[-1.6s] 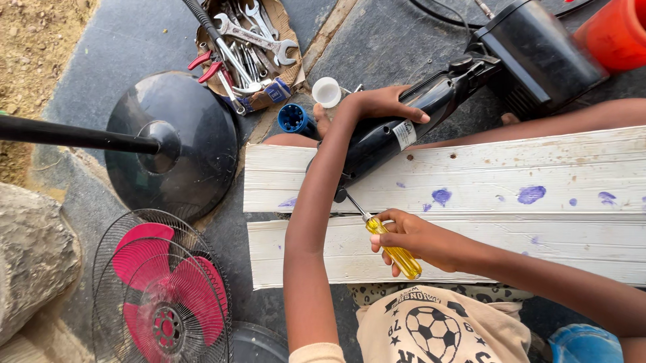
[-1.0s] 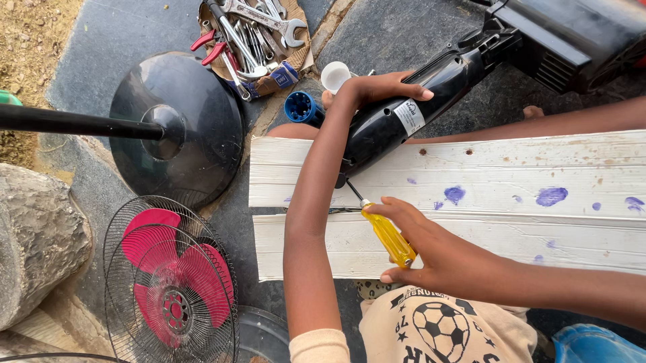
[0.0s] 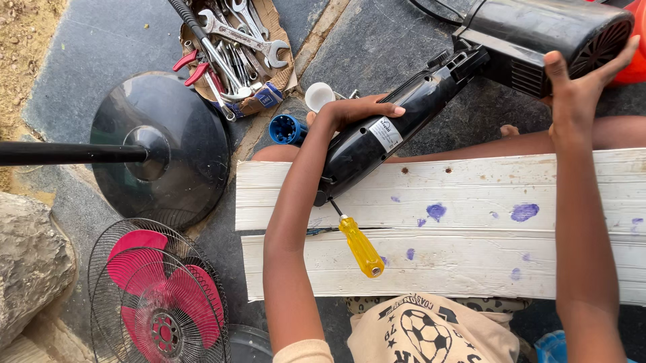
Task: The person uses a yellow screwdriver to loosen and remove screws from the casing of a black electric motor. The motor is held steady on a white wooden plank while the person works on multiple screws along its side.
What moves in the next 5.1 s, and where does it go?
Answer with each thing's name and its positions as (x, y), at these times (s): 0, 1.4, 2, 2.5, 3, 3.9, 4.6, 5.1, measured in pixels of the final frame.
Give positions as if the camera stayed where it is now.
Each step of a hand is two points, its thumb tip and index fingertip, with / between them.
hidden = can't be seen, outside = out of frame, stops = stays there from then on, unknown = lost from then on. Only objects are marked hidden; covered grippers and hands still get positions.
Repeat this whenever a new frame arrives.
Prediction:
yellow-handled screwdriver: (356, 239) (356, 238) (369, 213) (365, 216) (368, 211) (371, 216) (385, 223) (396, 221)
black fan motor with long casing: (429, 96) (444, 111) (437, 111) (438, 112) (436, 111) (389, 115) stops
left hand: (398, 114)/(392, 103) (412, 124)/(407, 103) (412, 123)/(410, 102) (414, 124)/(412, 103) (410, 110)/(411, 97) (336, 216)/(322, 198) (341, 220)/(332, 208) (344, 212)/(336, 209)
right hand: (557, 78)/(635, 50) (360, 309)/(314, 286) (347, 256)/(334, 239) (346, 256)/(324, 234) (325, 243)/(335, 234) (343, 253)/(343, 218) (385, 254)/(360, 236) (405, 251)/(386, 228)

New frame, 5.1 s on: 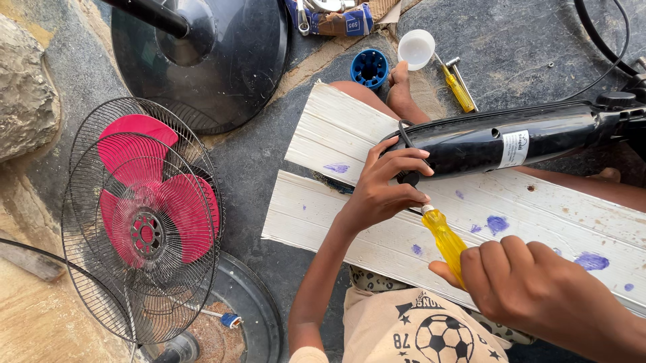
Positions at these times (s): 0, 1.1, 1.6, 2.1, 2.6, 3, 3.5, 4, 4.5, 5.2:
yellow-handled screwdriver: (439, 227) (439, 229) (434, 228) (436, 228) (459, 234) (522, 224) (483, 202) (469, 203) (470, 196) (467, 196)
black fan motor with long casing: (560, 132) (561, 132) (561, 133) (566, 138) (564, 131) (576, 140) (575, 132) (580, 130) stops
left hand: (428, 209)/(424, 203) (426, 206)/(419, 200) (425, 209)/(419, 202) (425, 210)/(420, 200) (422, 201)/(405, 142) (411, 149)/(426, 132) (427, 138)/(435, 131) (427, 136)/(439, 128) (423, 135)/(439, 128) (425, 156)/(438, 144)
right hand: (482, 276)/(471, 245) (466, 293)/(459, 268) (471, 282)/(454, 266) (479, 267)/(455, 248) (488, 289)/(473, 266) (539, 278)/(570, 265) (514, 261)/(504, 234) (491, 265)/(483, 235) (495, 255)/(511, 212) (500, 263)/(493, 231)

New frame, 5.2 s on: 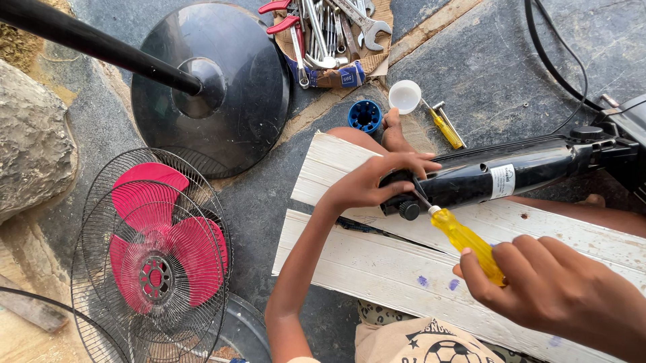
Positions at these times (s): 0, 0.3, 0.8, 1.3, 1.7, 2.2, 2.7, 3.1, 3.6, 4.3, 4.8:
yellow-handled screwdriver: (452, 228) (454, 227) (454, 226) (457, 228) (460, 218) (449, 212) (449, 214) (452, 213) (457, 214) (455, 210) (451, 217)
left hand: (412, 192)/(422, 182) (417, 202)/(424, 199) (415, 206)/(418, 197) (414, 203)/(417, 195) (415, 200)/(417, 194) (416, 202)/(422, 194) (417, 204)/(421, 193) (417, 203)/(422, 195) (417, 200)/(421, 194) (417, 199)/(424, 193) (417, 198)/(420, 196)
right hand: (489, 290)/(478, 260) (479, 302)/(481, 262) (468, 291)/(479, 249) (516, 296)/(484, 263) (483, 300)/(474, 233) (481, 268)/(476, 214) (484, 269)/(474, 215) (497, 267)/(469, 234) (495, 260)/(475, 226) (477, 258)/(485, 210) (493, 270)/(464, 229)

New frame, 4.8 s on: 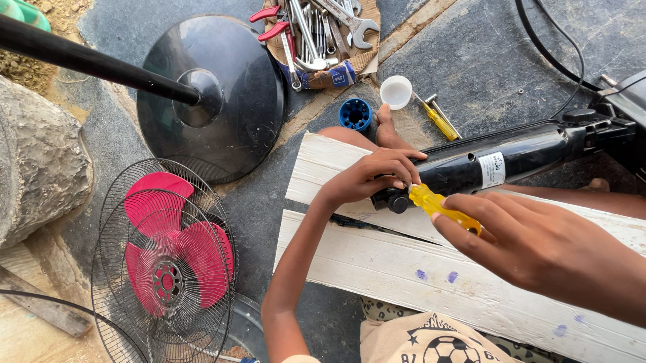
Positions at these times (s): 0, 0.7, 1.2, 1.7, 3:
right hand: (477, 254)/(443, 215) (482, 266)/(446, 229) (437, 246)/(483, 222) (440, 242)/(481, 226) (452, 216)/(433, 203)

